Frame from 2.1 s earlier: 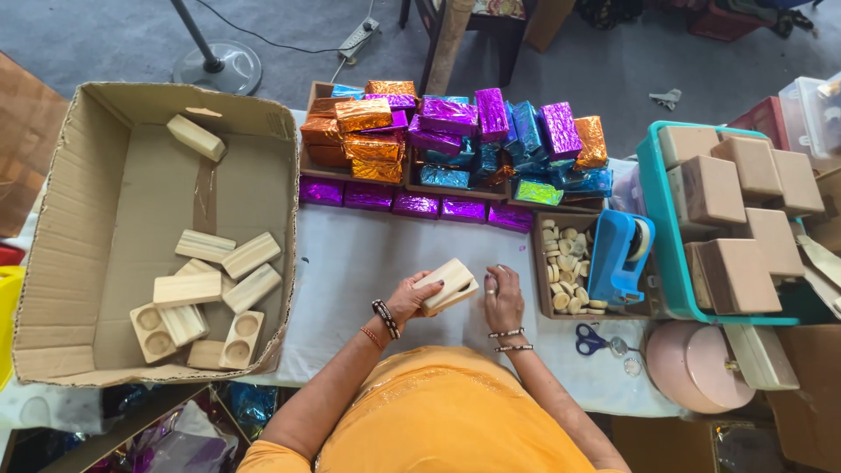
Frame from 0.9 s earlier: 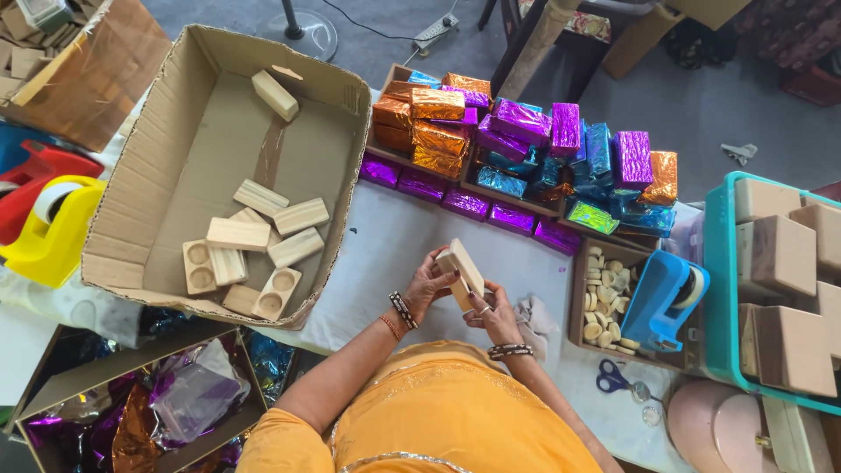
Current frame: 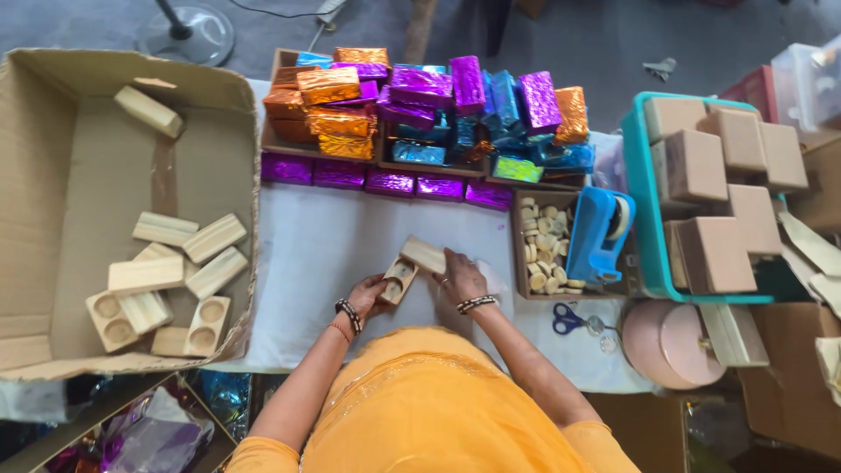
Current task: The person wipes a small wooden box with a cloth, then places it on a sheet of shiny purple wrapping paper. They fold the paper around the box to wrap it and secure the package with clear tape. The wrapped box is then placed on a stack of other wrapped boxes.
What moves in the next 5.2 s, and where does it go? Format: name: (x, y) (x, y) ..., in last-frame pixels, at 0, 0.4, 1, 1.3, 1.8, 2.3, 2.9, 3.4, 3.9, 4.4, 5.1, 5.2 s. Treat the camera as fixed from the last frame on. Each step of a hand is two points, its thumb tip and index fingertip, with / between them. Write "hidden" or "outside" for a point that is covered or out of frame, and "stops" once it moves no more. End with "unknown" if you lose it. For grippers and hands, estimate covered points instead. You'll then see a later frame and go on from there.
small round wooden insert: hidden hidden (544, 251) (455, 251) (407, 264) (405, 264) (405, 264) (405, 264) (405, 264) (405, 264) hidden hidden
small round wooden insert: hidden hidden hidden hidden hidden hidden (545, 276) (443, 274) (397, 285) (398, 287) hidden hidden
right hand: (437, 273)/(448, 248) (522, 254)/(524, 247) (545, 254)/(550, 254) (467, 252)/(469, 247) (412, 263)/(414, 256) (422, 272)/(418, 266) (545, 281)/(549, 266) (436, 278)/(436, 270) (401, 281)/(396, 272) (429, 255)/(433, 245) (429, 284)/(438, 280) (448, 285)/(451, 279)

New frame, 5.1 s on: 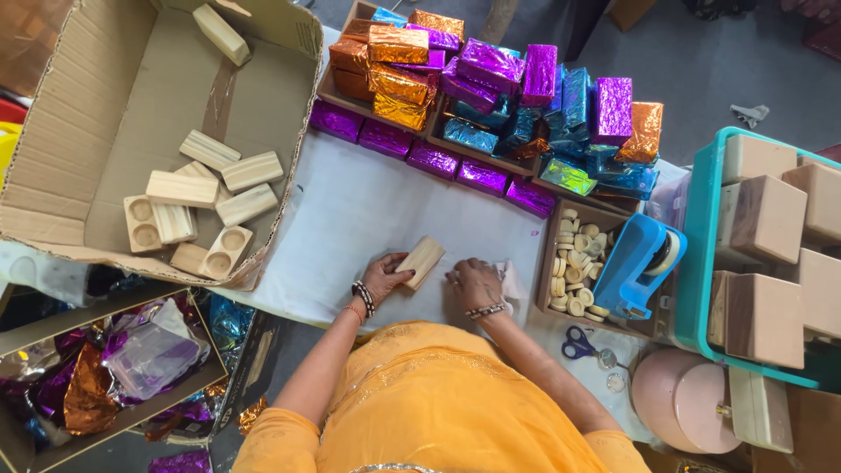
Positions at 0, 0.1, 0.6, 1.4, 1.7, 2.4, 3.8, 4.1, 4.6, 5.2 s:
shiny purple wrapping sheet with silver back: hidden hidden hidden hidden hidden (75, 344) (83, 341) (66, 324) (323, 305) (341, 310)
left hand: (412, 273)/(410, 255) (411, 272)/(408, 254) (410, 265)/(406, 234) (404, 280)/(387, 236) (396, 293)/(389, 256) (273, 311)/(274, 305) (115, 323)/(72, 330) (152, 298)/(93, 296) (339, 328)/(346, 321) (318, 312)/(285, 281)
right hand: (446, 276)/(456, 274) (465, 282)/(470, 276) (478, 288)/(479, 276) (476, 287)/(480, 275) (485, 280)/(488, 270) (495, 275)/(501, 267) (459, 287)/(495, 264) (463, 282)/(493, 268) (367, 299)/(363, 285) (373, 283)/(370, 287)

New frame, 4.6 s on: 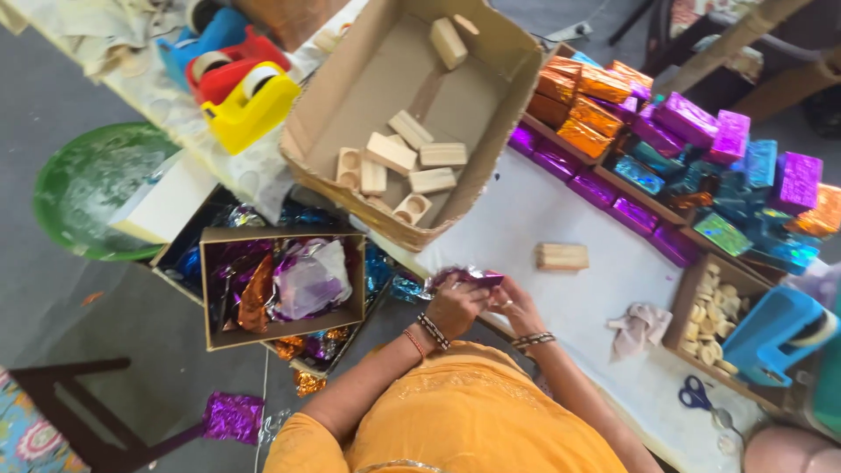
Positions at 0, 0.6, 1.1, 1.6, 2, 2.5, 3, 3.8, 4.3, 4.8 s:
small wooden box with lid: (561, 256) (561, 256) (561, 256) (561, 256) (561, 256) (561, 256) (561, 258) (629, 302) (620, 294) (620, 294)
shiny purple wrapping sheet with silver back: (467, 279) (475, 289) (463, 280) (441, 293) (427, 289) (445, 281) (433, 281) (519, 274) (522, 263) (539, 239)
left hand: (481, 302)/(489, 298) (460, 284)/(432, 249) (431, 286)/(415, 253) (414, 283)/(420, 279) (374, 260)/(378, 260) (411, 265)/(401, 240) (438, 278)/(437, 258) (549, 284)/(558, 286) (535, 305)/(538, 304) (509, 275)/(510, 276)
right hand: (499, 287)/(493, 274) (504, 275)/(499, 278) (489, 276)/(483, 282) (466, 280)/(458, 291) (473, 282)/(467, 282) (492, 279)/(485, 280) (516, 272)/(525, 241) (602, 293)/(617, 273) (551, 289)/(550, 272) (534, 287)/(546, 261)

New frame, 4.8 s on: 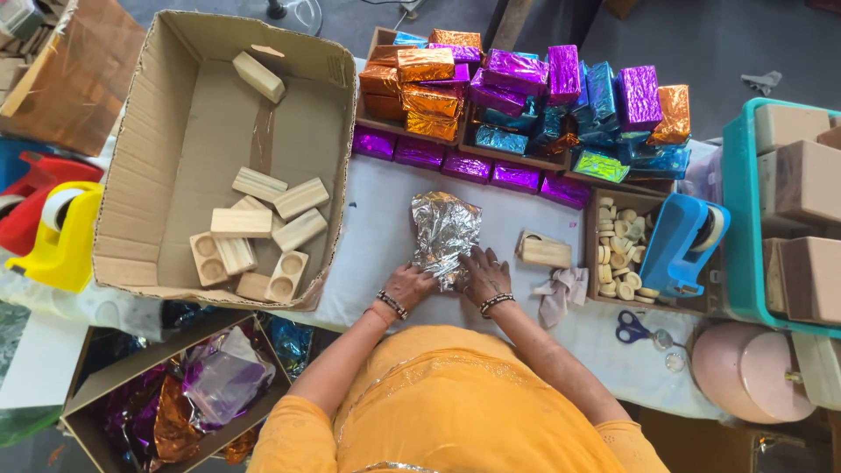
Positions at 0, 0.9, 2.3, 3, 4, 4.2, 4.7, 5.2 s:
shiny purple wrapping sheet with silver back: (444, 238) (439, 243) (440, 243) (444, 262) (438, 252) stops
left hand: (431, 286)/(433, 284) (410, 238)/(406, 234) (412, 282)/(417, 255) (437, 291)/(441, 279) (433, 266)/(435, 238) (422, 249)/(420, 221) (431, 300)/(436, 264) (431, 309)/(432, 269)
right hand: (460, 285)/(462, 255) (450, 302)/(460, 254) (452, 301)/(461, 253) (461, 301)/(471, 261) (464, 308)/(457, 263) (465, 307)/(458, 264) (463, 310)/(457, 263) (426, 274)/(424, 239)

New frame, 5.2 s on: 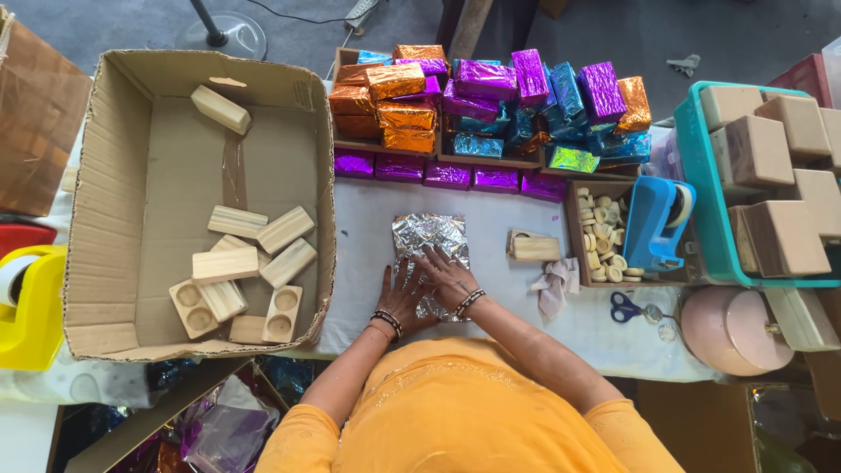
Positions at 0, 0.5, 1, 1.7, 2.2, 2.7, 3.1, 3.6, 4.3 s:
small wooden box with lid: (534, 247) (534, 247) (529, 240) (516, 252) (519, 257) (519, 257) (519, 257) (519, 257) (485, 257)
shiny purple wrapping sheet with silver back: (431, 263) (435, 264) (437, 265) (435, 283) (435, 271) (432, 260) stops
left hand: (437, 322)/(430, 281) (436, 319)/(434, 276) (436, 319)/(435, 275) (437, 318)/(432, 275) (437, 317)/(436, 272) (426, 294)/(423, 263) (427, 290)/(433, 263) (430, 308)/(431, 277) (432, 309)/(427, 268)
right hand: (426, 288)/(418, 254) (485, 259)/(487, 227) (514, 251)/(522, 223) (502, 271)/(511, 236) (451, 301)/(448, 289) (436, 318)/(437, 279) (434, 319)/(436, 279) (482, 274)/(491, 250) (483, 269)/(501, 244)

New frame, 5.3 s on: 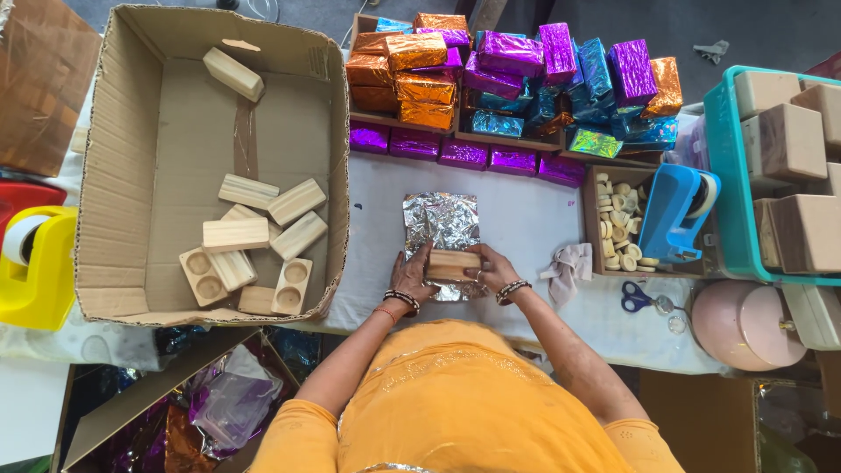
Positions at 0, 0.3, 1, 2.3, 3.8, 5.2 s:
small wooden box with lid: (453, 265) (448, 262) (442, 255) (437, 250) (433, 246) (442, 244)
shiny purple wrapping sheet with silver back: (440, 242) (439, 239) (436, 238) (434, 234) (434, 231) (436, 225)
left hand: (439, 288)/(429, 239) (441, 288)/(424, 234) (439, 274)/(424, 236) (429, 276)/(428, 275) (416, 266)/(408, 255) (431, 259)/(439, 249)
right hand: (465, 274)/(466, 253) (459, 256)/(455, 245) (459, 247)/(451, 231) (454, 262)/(444, 232) (461, 250)/(450, 235) (452, 266)/(449, 249)

